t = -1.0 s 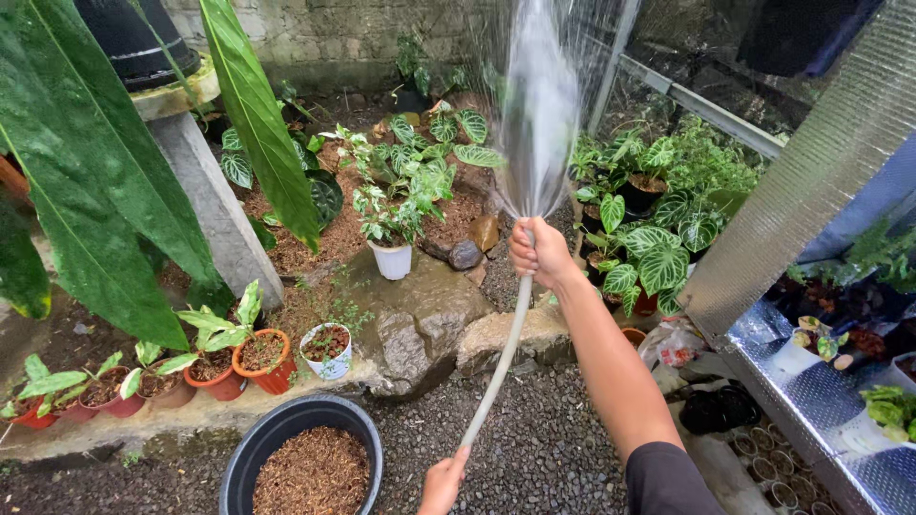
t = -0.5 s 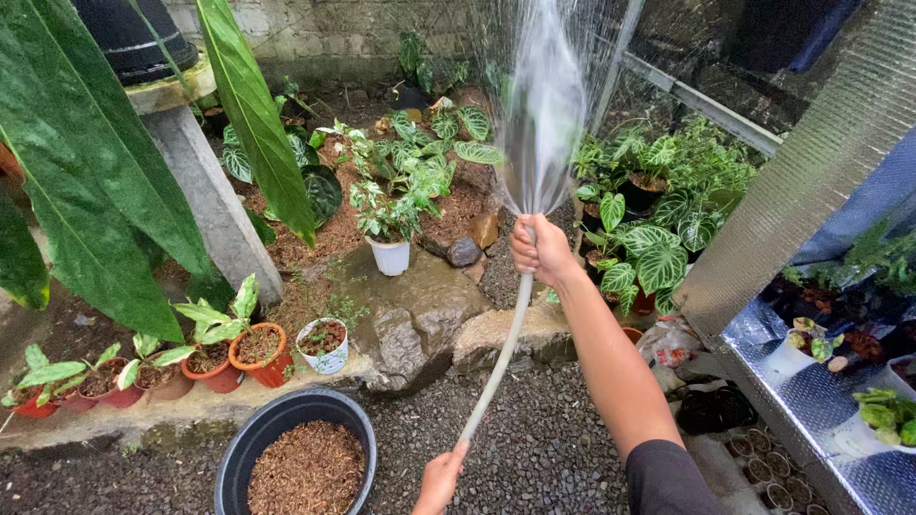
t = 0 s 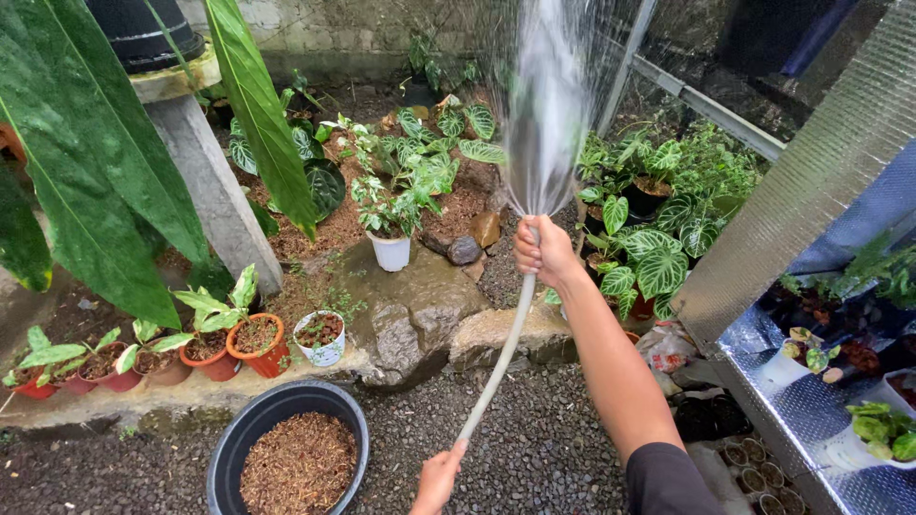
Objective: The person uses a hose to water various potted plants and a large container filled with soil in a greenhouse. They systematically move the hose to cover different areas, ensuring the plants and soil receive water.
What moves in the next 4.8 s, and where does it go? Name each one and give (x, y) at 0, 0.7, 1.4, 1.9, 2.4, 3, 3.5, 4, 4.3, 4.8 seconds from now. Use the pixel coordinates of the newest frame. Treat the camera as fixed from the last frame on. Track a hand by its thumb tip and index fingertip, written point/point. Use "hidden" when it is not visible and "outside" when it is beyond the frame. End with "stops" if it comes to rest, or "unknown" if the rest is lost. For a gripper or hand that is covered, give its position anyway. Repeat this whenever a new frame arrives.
right hand: (528, 219)/(534, 240) (534, 221)/(540, 241) (535, 221)/(540, 242) (531, 223)/(539, 244) (532, 223)/(538, 244) (530, 222)/(537, 244) (522, 222)/(529, 244) (519, 220)/(525, 242) (516, 218)/(523, 241) (509, 216)/(517, 238)

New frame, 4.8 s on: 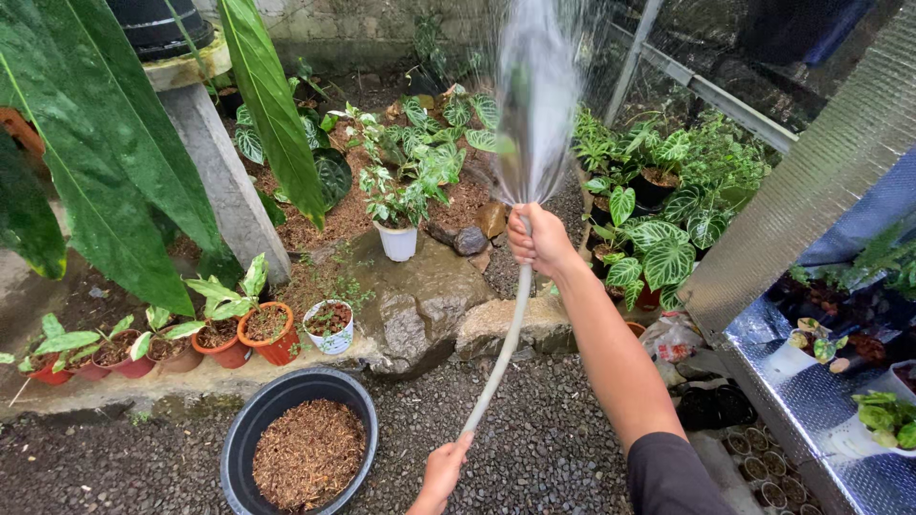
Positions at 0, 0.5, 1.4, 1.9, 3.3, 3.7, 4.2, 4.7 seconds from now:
right hand: (519, 207)/(527, 230) (515, 201)/(523, 225) (517, 203)/(525, 226) (514, 204)/(524, 226) (503, 202)/(512, 223) (501, 202)/(509, 223) (499, 201)/(506, 221) (491, 199)/(499, 220)

